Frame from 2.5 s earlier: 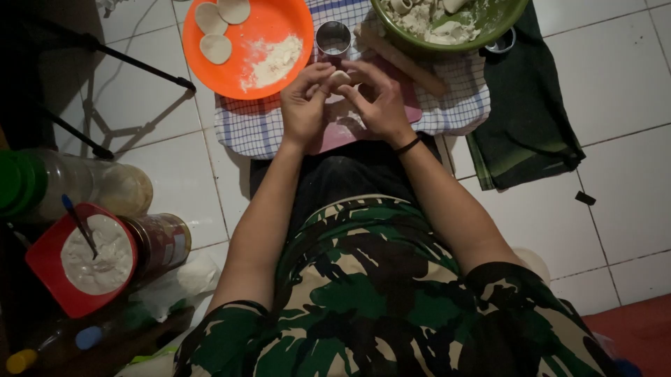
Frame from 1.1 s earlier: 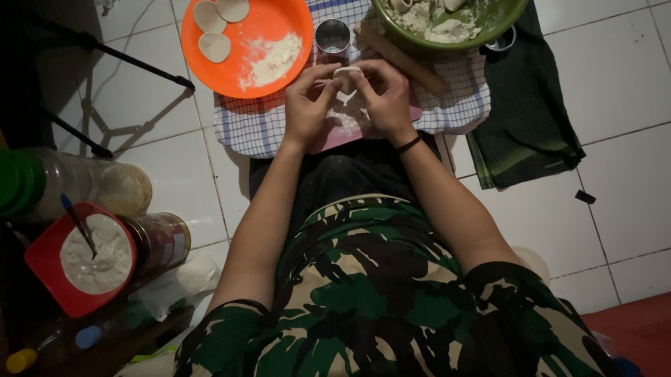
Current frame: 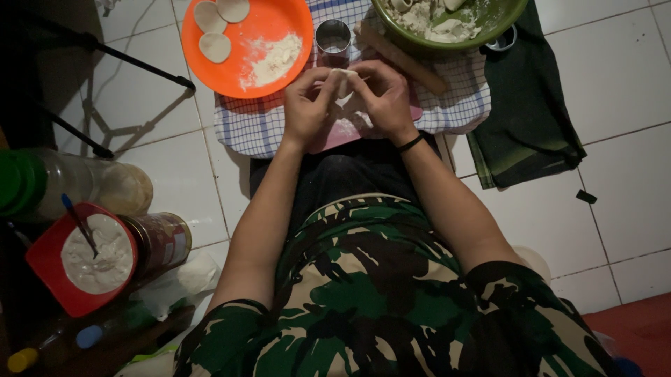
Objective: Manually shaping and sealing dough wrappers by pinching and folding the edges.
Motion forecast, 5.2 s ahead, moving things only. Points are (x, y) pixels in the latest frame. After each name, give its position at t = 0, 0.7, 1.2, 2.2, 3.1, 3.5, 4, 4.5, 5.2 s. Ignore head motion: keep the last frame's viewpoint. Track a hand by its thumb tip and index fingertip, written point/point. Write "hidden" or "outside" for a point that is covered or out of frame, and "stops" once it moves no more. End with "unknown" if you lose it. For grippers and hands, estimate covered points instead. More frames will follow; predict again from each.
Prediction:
left hand: (338, 79)/(342, 78) (348, 88)/(348, 77) (345, 84)/(346, 74) (344, 82)/(342, 65) (348, 86)/(343, 72) (342, 80)/(343, 76) stops

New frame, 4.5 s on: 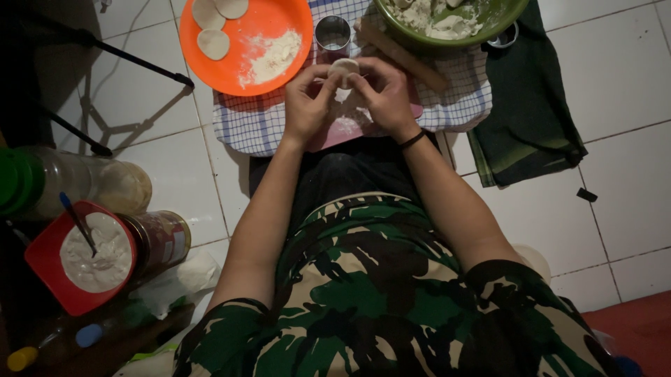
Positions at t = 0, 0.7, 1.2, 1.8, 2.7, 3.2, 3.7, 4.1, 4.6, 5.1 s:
round white dough wrapper: (344, 70) (345, 72) (349, 77) (345, 78) (346, 74) (335, 88) (338, 89) (341, 83) (350, 91) (344, 93)
left hand: (342, 81)/(341, 66) (340, 77)/(342, 75) (348, 89)/(347, 77) (344, 88)/(344, 78) (342, 88)/(338, 83) (334, 90)/(333, 89) (334, 92)/(334, 87) (335, 96)/(333, 90) (349, 104)/(341, 96) (348, 106)/(339, 102)
right hand: (352, 78)/(350, 65) (349, 80)/(348, 67) (354, 80)/(353, 75) (355, 78)/(351, 70) (349, 85)/(349, 69) (341, 102)/(341, 88) (340, 103)/(338, 87) (342, 97)/(344, 83) (346, 97)/(350, 89) (343, 100)/(347, 95)

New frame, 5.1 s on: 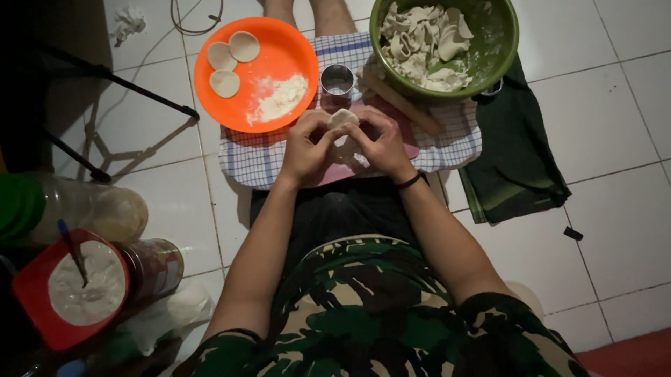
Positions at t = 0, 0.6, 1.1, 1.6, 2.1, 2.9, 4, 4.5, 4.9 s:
round white dough wrapper: (343, 120) (345, 119) (344, 118) (349, 127) (344, 122) (340, 122) (338, 123) (336, 121) (327, 127)
left hand: (345, 132)/(337, 128) (348, 139)/(339, 127) (345, 132)/(339, 129) (350, 142)/(344, 129) (346, 132)/(341, 128) (343, 128)/(342, 124) (334, 123)/(334, 120) (339, 124)/(338, 120) (329, 126)/(328, 127)

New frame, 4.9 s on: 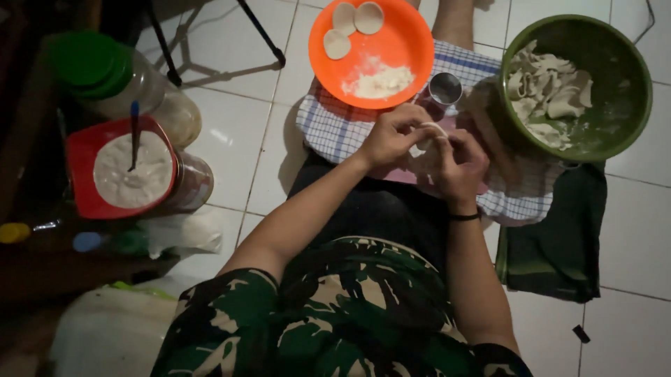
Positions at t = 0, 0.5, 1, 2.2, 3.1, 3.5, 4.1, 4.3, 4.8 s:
round white dough wrapper: (431, 131) (439, 129) (436, 129) (442, 132) (440, 132) (440, 132) (446, 129) (446, 129) (453, 128)
left hand: (434, 131)/(433, 132) (438, 126)/(441, 125) (452, 136)/(456, 121) (455, 131)/(456, 121) (451, 131)/(451, 123) (451, 130)/(450, 122) (451, 120)/(450, 118) (450, 118)/(447, 115) (452, 131)/(454, 124)
right hand: (436, 136)/(438, 139) (427, 138)/(439, 127) (438, 144)/(448, 126) (439, 143)/(450, 129) (441, 141)/(451, 131) (439, 141)/(450, 129) (434, 142)/(450, 121) (440, 136)/(456, 120) (461, 135)/(476, 118)

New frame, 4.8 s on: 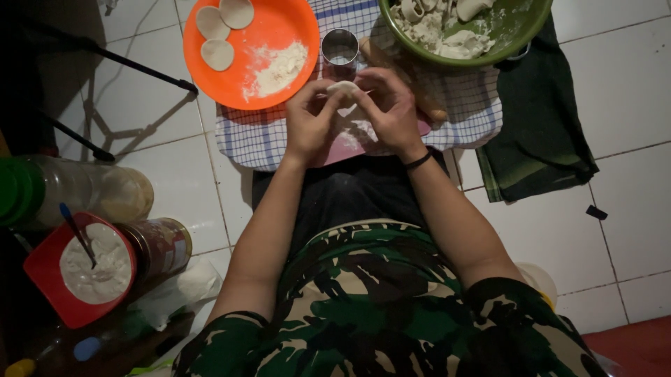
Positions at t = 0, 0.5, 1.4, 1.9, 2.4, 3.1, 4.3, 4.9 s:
left hand: (343, 97)/(343, 89) (336, 93)/(335, 87) (356, 104)/(348, 80) (355, 104)/(347, 92) (344, 101)/(330, 74) (342, 99)/(333, 87) (343, 101)/(332, 76) (339, 99)/(338, 88)
right hand: (354, 97)/(357, 74) (349, 104)/(351, 77) (341, 111)/(338, 75) (339, 125)/(326, 80) (350, 103)/(356, 65) (343, 105)/(355, 64) (355, 99)/(367, 60) (345, 110)/(357, 64)

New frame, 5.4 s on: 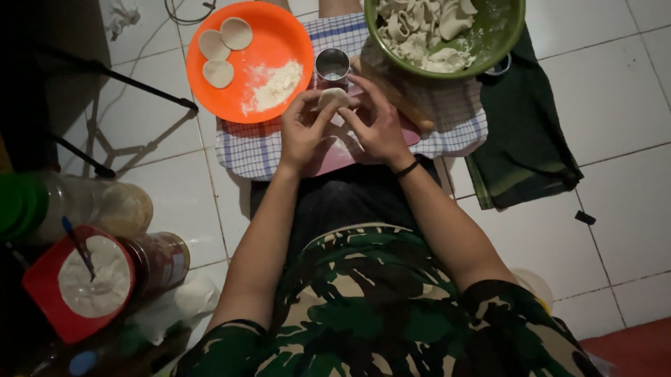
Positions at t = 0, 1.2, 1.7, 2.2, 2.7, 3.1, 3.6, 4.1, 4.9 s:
left hand: (334, 101)/(326, 90) (337, 103)/(324, 87) (336, 106)/(322, 87) (338, 104)/(331, 95) (343, 111)/(336, 94) (338, 107)/(332, 98) (334, 106)/(328, 91) (340, 105)/(332, 86) (334, 107)/(334, 92)
right hand: (338, 111)/(346, 75) (335, 114)/(343, 71) (335, 113)/(343, 75) (343, 110)/(351, 70) (337, 124)/(335, 82) (327, 132)/(325, 82) (345, 112)/(350, 72) stops

